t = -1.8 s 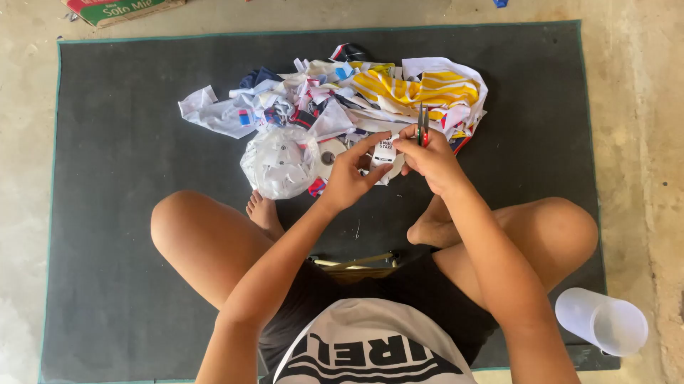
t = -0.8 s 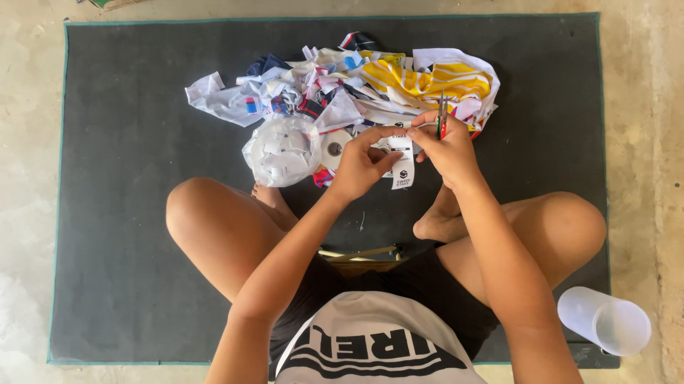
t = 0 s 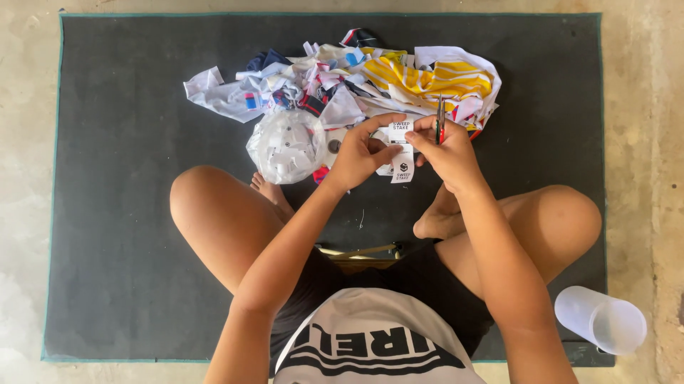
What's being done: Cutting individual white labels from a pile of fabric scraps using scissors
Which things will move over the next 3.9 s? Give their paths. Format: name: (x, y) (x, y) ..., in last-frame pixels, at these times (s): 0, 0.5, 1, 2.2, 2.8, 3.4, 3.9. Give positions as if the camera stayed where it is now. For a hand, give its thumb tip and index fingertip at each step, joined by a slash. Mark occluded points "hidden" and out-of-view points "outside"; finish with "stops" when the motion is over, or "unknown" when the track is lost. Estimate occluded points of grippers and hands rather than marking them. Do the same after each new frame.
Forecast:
red and black thread snips: (440, 122) (441, 130) (466, 101) (432, 137) (432, 132) (426, 137) (424, 138)
white printed label strip: (401, 150) (398, 147) (421, 130) (398, 151) (397, 144) (402, 149) (403, 149)
left hand: (397, 148)/(400, 118) (398, 153)/(397, 120) (423, 136)/(425, 93) (400, 163)/(402, 121) (399, 160)/(398, 113) (404, 167)/(404, 120) (406, 166)/(407, 119)
right hand: (410, 133)/(413, 129) (414, 134)/(415, 126) (446, 108)/(459, 107) (433, 141)/(437, 127) (444, 132)/(445, 122) (434, 133)/(433, 124) (432, 133)/(429, 121)

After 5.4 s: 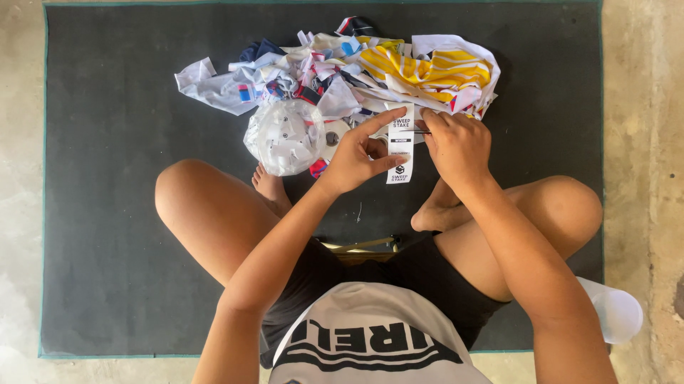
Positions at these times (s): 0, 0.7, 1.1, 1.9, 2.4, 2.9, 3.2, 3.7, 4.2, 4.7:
white printed label strip: (400, 143) (400, 144) (400, 144) (400, 144) (401, 144) (400, 143) (405, 146) (407, 147) (406, 127) (406, 120)

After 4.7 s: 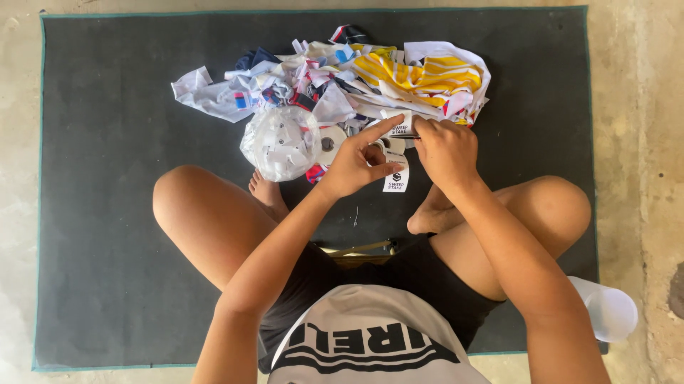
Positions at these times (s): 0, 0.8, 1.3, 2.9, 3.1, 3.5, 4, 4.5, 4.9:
red and black thread snips: (409, 137) (440, 115) (478, 102) (494, 88) (490, 93) (486, 97) (478, 98) (445, 109) (417, 126)
white printed label strip: (399, 124) (408, 129) (428, 110) (437, 102) (434, 103) (434, 105) (430, 108) (405, 123) (388, 131)
left hand: (400, 168)/(401, 120) (399, 175)/(404, 125) (343, 156)/(347, 135) unknown
right hand: (420, 131)/(421, 133) (417, 127)/(418, 121) (447, 105)/(450, 104) (458, 97)/(461, 94) (456, 98)/(459, 93) (453, 101)/(457, 96) (447, 104)/(449, 102) (419, 121)/(421, 117) (396, 141)/(397, 136)

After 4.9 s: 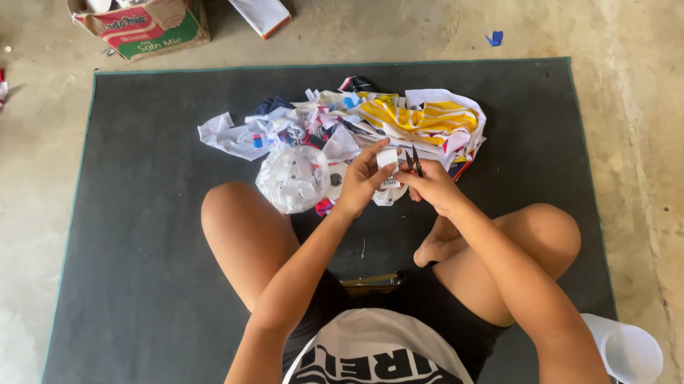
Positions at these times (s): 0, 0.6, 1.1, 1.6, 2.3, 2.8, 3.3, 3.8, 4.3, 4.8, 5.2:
red and black thread snips: (415, 163) (412, 172) (408, 176) (415, 172) (449, 143) (459, 141) (464, 140) (437, 152) (432, 150) (432, 155) (428, 154)
white printed label strip: (389, 167) (385, 170) (384, 168) (384, 170) (399, 148) (433, 95) (395, 113) (403, 173) (400, 171) (391, 160) (393, 161)
left hand: (392, 167)/(386, 143) (390, 169)/(382, 134) (389, 171)/(380, 133) (392, 174)/(384, 133) (409, 154)/(400, 104) (453, 31)/(419, 26) (399, 128)/(407, 77) (410, 182)/(421, 137) (404, 173)/(410, 146) (394, 172)/(395, 132) (398, 177)/(394, 128)
right hand: (396, 177)/(397, 172) (396, 188)/(396, 185) (395, 196)/(395, 195) (403, 187)/(400, 185) (428, 152)/(428, 148) (435, 147)/(437, 146) (440, 143)/(437, 140) (412, 162)/(413, 161) (408, 160)/(412, 161) (421, 154)/(423, 147) (433, 145)/(432, 142)

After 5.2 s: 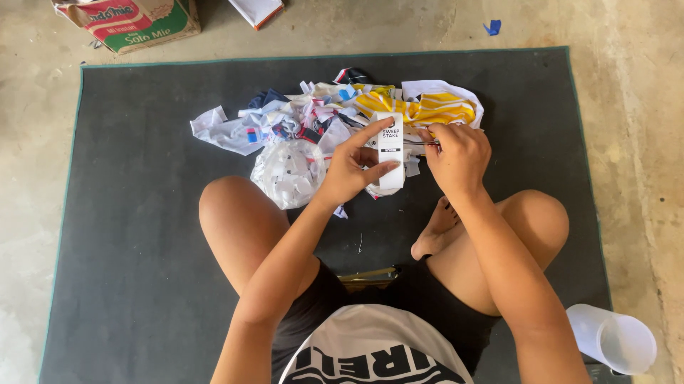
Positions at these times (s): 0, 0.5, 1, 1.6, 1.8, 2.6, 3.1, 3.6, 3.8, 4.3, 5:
red and black thread snips: (426, 143) (420, 150) (421, 150) (416, 150) stops
left hand: (396, 166)/(392, 115) (405, 172)/(403, 125) (402, 172)/(402, 127) stops
right hand: (431, 133)/(431, 131) (431, 143)/(429, 137) (424, 139)/(428, 133) (425, 140)/(427, 129) (423, 140)/(427, 130) (420, 139)/(426, 130) (422, 139)/(426, 130) (422, 138)/(426, 130) (422, 139)/(425, 130) (422, 141)/(425, 130) (419, 146)/(419, 139)

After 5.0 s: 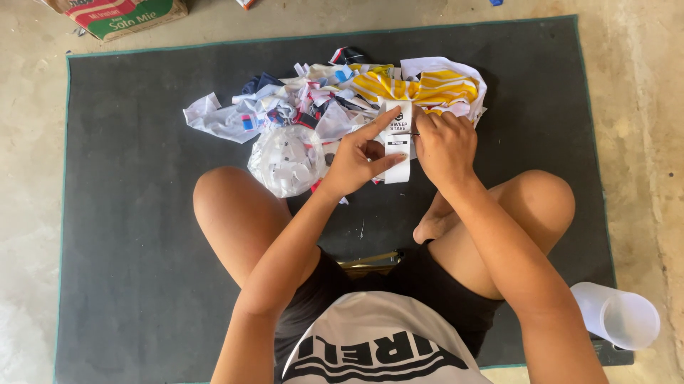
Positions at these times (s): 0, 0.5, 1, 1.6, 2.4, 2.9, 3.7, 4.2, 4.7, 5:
red and black thread snips: (411, 133) (412, 134) (412, 134) (419, 126) (481, 98) (483, 103) (465, 108) (451, 109) (434, 134) (429, 148)
white printed label strip: (398, 141) (399, 131) (399, 120) (393, 116) (423, 107) (427, 110) (419, 115) (409, 125) (392, 127) (394, 126)
left hand: (398, 158)/(397, 111) (400, 159)/(399, 112) (400, 160)/(399, 112) (397, 158)/(394, 107) (344, 130)/(347, 100) (273, 156)/(271, 142) (387, 170)/(381, 126) (410, 169)/(399, 96) (403, 141)/(400, 89) (409, 140)/(409, 87)
right hand: (419, 128)/(418, 120) (420, 129)/(416, 115) (421, 129)/(416, 119) (422, 124)/(420, 112) (444, 103)/(447, 104) (447, 107)/(451, 107) (432, 112)/(435, 111) (417, 121)/(417, 120) (405, 150)/(404, 144) (405, 161)/(404, 153)

